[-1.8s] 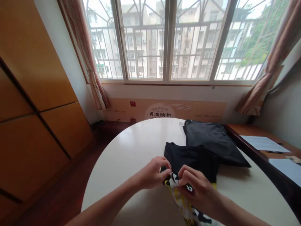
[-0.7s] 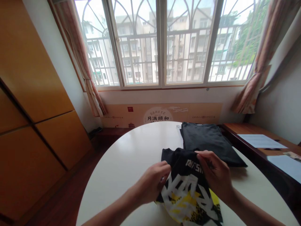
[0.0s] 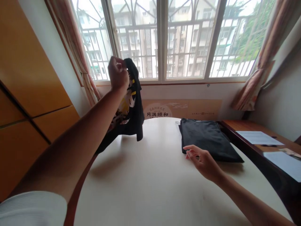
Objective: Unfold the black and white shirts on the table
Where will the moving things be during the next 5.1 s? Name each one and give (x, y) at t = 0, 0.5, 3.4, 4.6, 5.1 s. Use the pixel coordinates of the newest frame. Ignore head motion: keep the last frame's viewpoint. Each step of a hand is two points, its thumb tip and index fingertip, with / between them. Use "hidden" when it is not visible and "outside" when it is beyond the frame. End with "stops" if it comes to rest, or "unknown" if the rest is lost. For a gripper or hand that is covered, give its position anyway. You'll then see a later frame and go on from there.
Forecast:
black shirt with yellow and white print: (143, 142) (135, 135) (121, 141) stops
plain black shirt: (207, 139) (207, 139) (140, 111) (134, 131) (134, 131)
off-white shirt: hidden hidden (202, 139) (180, 129) (140, 118)
right hand: (187, 152)/(183, 151) (202, 143)/(205, 138) (197, 131)/(199, 130) (197, 94)/(200, 101) (193, 120)/(195, 119)

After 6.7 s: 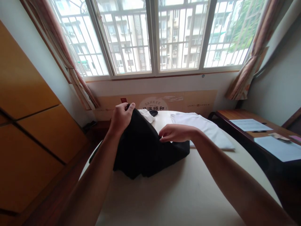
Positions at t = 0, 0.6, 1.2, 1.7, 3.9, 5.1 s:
plain black shirt: (143, 148) (150, 144) (150, 150) (146, 151) hidden (130, 125)
white shirt: (205, 129) (205, 129) (205, 129) (205, 129) (198, 130) (195, 134)
left hand: (134, 104)/(130, 112) (154, 126)/(150, 127) (144, 138)/(144, 138) (151, 146)/(144, 141) unknown
right hand: (161, 142)/(168, 141) (164, 109)/(165, 117) (168, 138)/(167, 139) (163, 145)/(166, 146) (192, 128)/(194, 127) (206, 75)/(208, 83)

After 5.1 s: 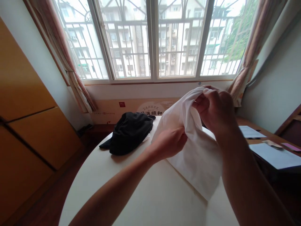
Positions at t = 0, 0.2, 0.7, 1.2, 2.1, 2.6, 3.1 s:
white shirt: (190, 141) (186, 131) (169, 132) (172, 138) (170, 122) (172, 111) (167, 126)
left hand: (188, 136)/(184, 141) (176, 117)/(171, 125) (162, 90)/(153, 94) (164, 105)/(156, 110) (150, 77)/(147, 89) (149, 74)/(152, 85) (166, 133)/(164, 122)
right hand: (201, 86)/(203, 93) (206, 87)/(207, 93) (200, 97)/(201, 98) (185, 105)/(187, 115) (189, 99)/(196, 111) (198, 88)/(190, 94) (168, 106)/(167, 105)

